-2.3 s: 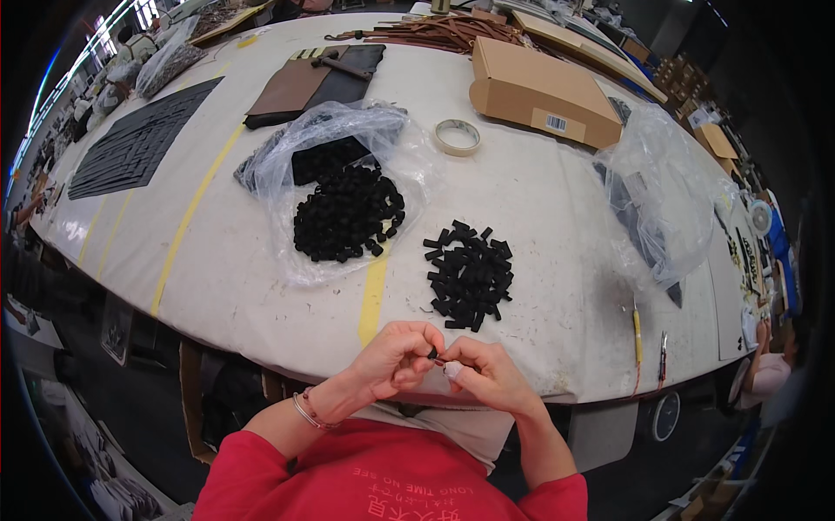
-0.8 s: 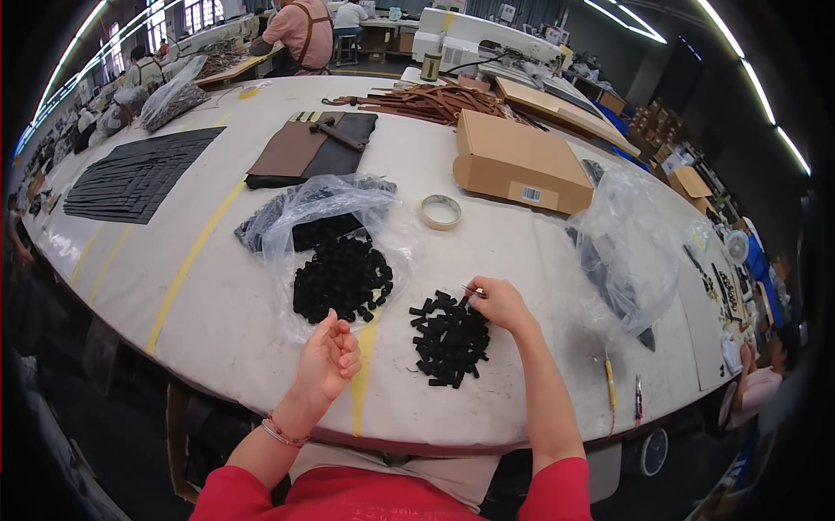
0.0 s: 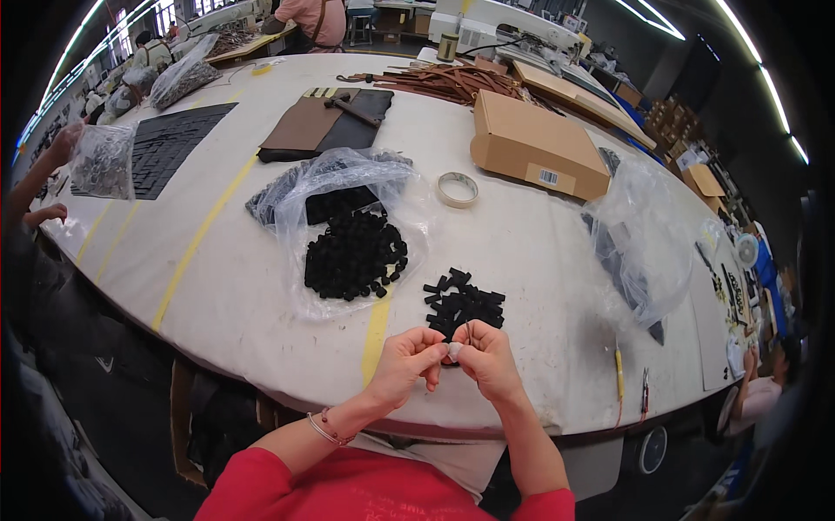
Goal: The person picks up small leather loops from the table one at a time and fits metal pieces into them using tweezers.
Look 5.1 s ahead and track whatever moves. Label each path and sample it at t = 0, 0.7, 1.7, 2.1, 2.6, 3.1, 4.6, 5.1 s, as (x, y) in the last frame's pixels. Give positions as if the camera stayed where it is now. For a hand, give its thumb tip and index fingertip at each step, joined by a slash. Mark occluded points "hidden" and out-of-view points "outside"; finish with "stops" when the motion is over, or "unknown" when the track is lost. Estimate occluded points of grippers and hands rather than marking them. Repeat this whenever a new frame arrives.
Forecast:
metal tweezers: (470, 333) (465, 357) (461, 380) (453, 375) (456, 374) (439, 375) (442, 379) (502, 359)
small black leather loop: (446, 356) (447, 360) (441, 374) (435, 388) (432, 386) (424, 366) (429, 372) hidden
left hand: (440, 344)/(444, 344) (440, 369)/(438, 367) (437, 375)/(437, 375) (429, 389)/(426, 392) (431, 391)/(429, 389) (420, 364)/(426, 360) (417, 367)/(425, 378) (376, 295)/(395, 307)
right hand: (454, 346)/(457, 345) (453, 369)/(453, 368) (451, 377)/(453, 376) (441, 387)/(438, 381) (437, 385)/(445, 382) (443, 382)/(435, 379) (439, 383)/(442, 375) (498, 361)/(503, 356)

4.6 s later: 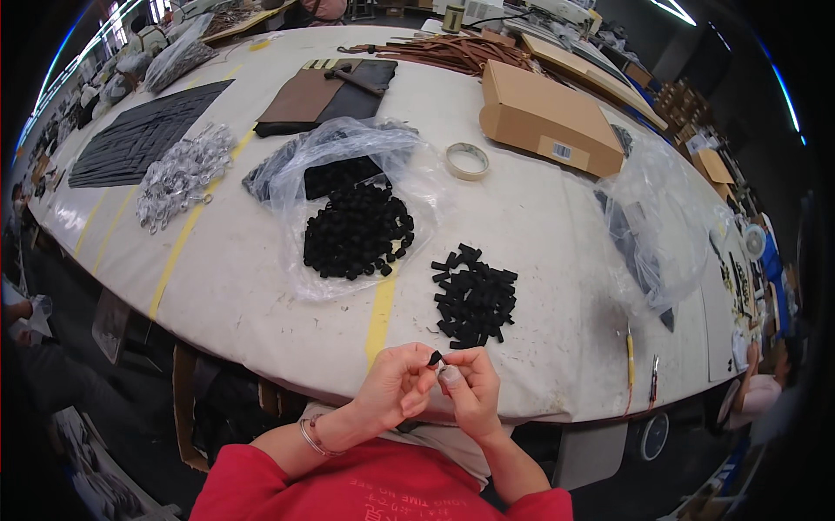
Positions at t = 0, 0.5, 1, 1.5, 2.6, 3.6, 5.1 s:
metal tweezers: (447, 365) (510, 341) (477, 359) (471, 359) (473, 357) (449, 360) (441, 375)
small black leather loop: hidden hidden (453, 366) (451, 373) (448, 368) (431, 352) (431, 366)
left hand: (421, 353)/(430, 364) (376, 274)/(396, 287) (449, 351)/(454, 355) (449, 361)/(453, 362) (440, 372)/(438, 369) (427, 355)/(431, 346) (425, 362)/(437, 362)
right hand: (444, 369)/(447, 360) (506, 344)/(512, 338) (466, 369)/(462, 365) (458, 373)/(453, 369) (456, 361)/(455, 358) (454, 367)/(450, 364) (448, 378)/(444, 378)

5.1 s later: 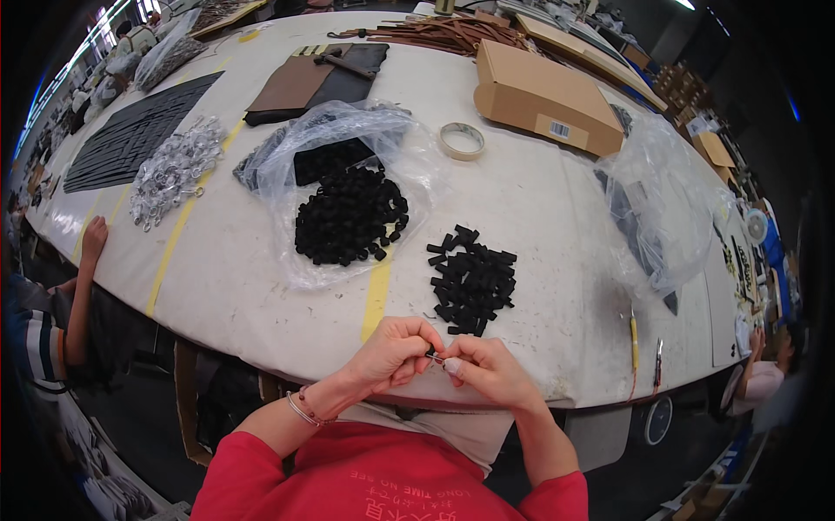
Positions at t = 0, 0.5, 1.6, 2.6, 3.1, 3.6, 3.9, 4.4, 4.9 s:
metal tweezers: (441, 361) (463, 340) (525, 315) (482, 332) (482, 332) (471, 343) (468, 345) (461, 349) (476, 339)
small black leather loop: hidden hidden (505, 306) (455, 334) (457, 336) (458, 337) (455, 331) (449, 340) (451, 349)
left hand: (424, 348)/(437, 347) (422, 324)/(432, 337) (419, 307)/(431, 309) (446, 331)/(447, 340) (450, 338)/(449, 346) (449, 336)/(447, 336) (450, 331)/(448, 334) (445, 327)/(445, 335) (447, 350)/(445, 347)
right hand: (448, 363)/(444, 364) (460, 337)/(456, 329) (517, 315)/(518, 315) (464, 342)/(462, 336) (463, 341)/(465, 336) (463, 335)/(467, 333) (459, 341)/(462, 335) stops

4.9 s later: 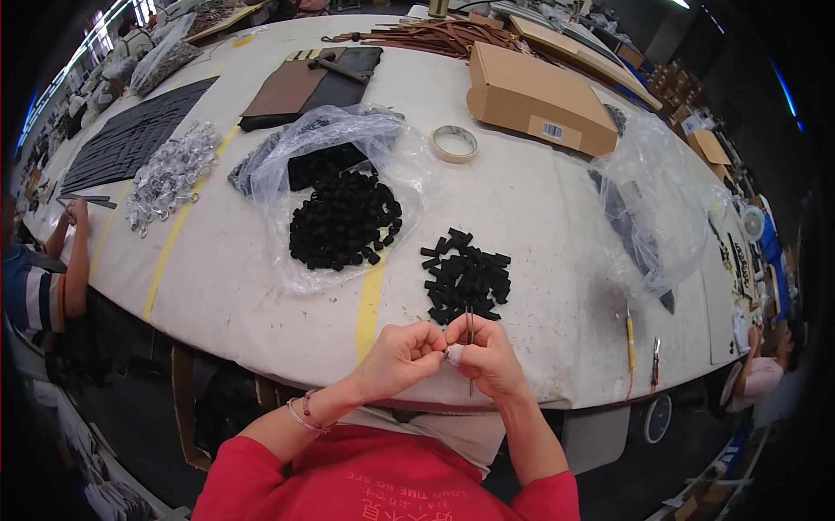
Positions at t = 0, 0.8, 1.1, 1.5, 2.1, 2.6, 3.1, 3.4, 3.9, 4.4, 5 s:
metal tweezers: (470, 341) (465, 332) (444, 341) (436, 346) (435, 357) (443, 339) (449, 343) (478, 336) (465, 341) (479, 337) (469, 347)
small black leather loop: (445, 352) (443, 343) (425, 335) (421, 335) (426, 348) (430, 335) (436, 337) (388, 296) hidden hidden hidden
left hand: (441, 353)/(439, 350) (435, 343)/(436, 339) (419, 334)/(429, 329) (415, 338)/(425, 330) (419, 346)/(433, 344) (417, 337)/(430, 329) (420, 334)/(436, 349) (381, 299)/(392, 311) (444, 329)/(446, 338) (441, 337)/(442, 344) (445, 346)/(442, 344)
right hand: (453, 350)/(453, 340) (448, 340)/(455, 334) (448, 347)/(441, 349) (443, 349)/(439, 351) (445, 361)/(442, 361) (442, 346)/(441, 344) (453, 345)/(449, 333) (465, 339)/(467, 324) (483, 344)/(476, 333) (457, 347)/(459, 343) (458, 346)/(462, 342)

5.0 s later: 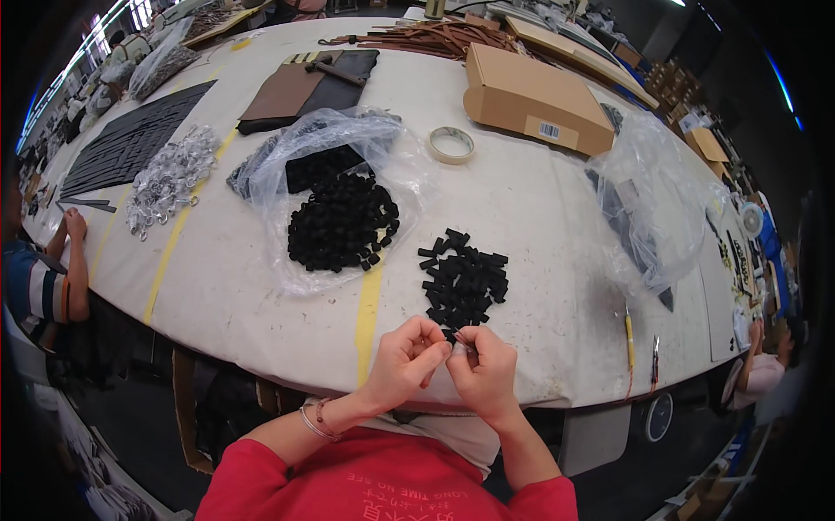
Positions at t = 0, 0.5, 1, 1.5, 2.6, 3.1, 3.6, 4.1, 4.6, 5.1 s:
metal tweezers: (467, 346) (475, 342) (462, 348) (452, 338) (436, 361) (441, 349) (452, 343) (444, 355) (448, 361) (451, 367)
small black leather loop: (450, 337) (450, 348) (447, 365) (429, 338) (427, 352) (431, 346) (439, 339) (433, 352) (434, 352) (444, 365)
left hand: (444, 346)/(440, 344) (444, 353)/(438, 352) (441, 366)/(439, 362) (425, 338)/(426, 333) (419, 348)/(433, 347) (418, 340)/(434, 334) (423, 329)/(442, 356) (422, 347)/(437, 365) (418, 347)/(435, 358) (435, 368)/(437, 366)
right hand: (457, 346)/(460, 341) (457, 349)/(459, 340) (451, 369)/(453, 359) (454, 345)/(452, 339) (449, 364)/(441, 362) (443, 355)/(438, 357) (456, 347)/(454, 334) (452, 359)/(448, 347) (445, 360)/(449, 350) (452, 370)/(453, 357)

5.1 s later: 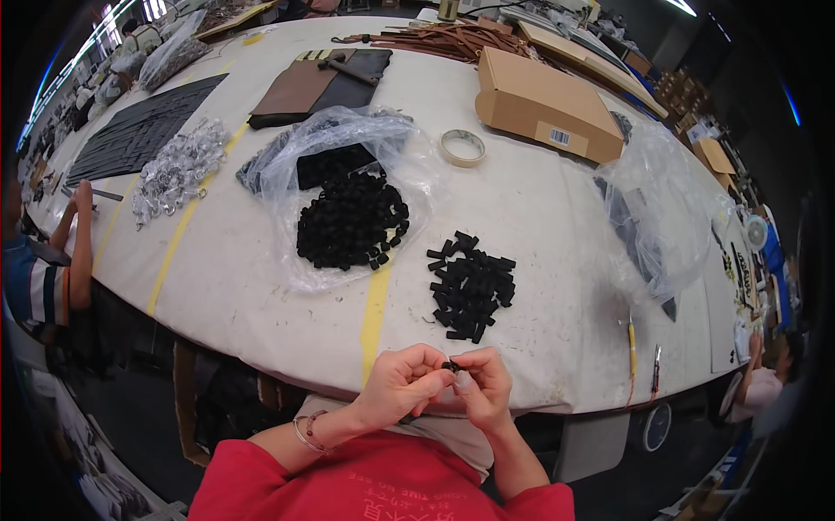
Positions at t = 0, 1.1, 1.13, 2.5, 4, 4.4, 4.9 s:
metal tweezers: (455, 369) (528, 306) (532, 298) (486, 348) (465, 350) (477, 349) (462, 359)
small black leather loop: hidden hidden hidden (456, 335) (446, 340) (454, 337) (448, 351)
left hand: (440, 369)/(442, 368) (377, 271)/(363, 260) (376, 272)/(363, 260) (441, 336)/(446, 330) (435, 334)/(441, 342) (447, 347)/(442, 344) (446, 348)/(442, 351)
right hand: (457, 372)/(458, 359) (515, 310)/(522, 297) (518, 303)/(526, 292) (470, 343)/(473, 331) (456, 348)/(456, 340) (461, 347)/(462, 341) (460, 356)/(459, 347)

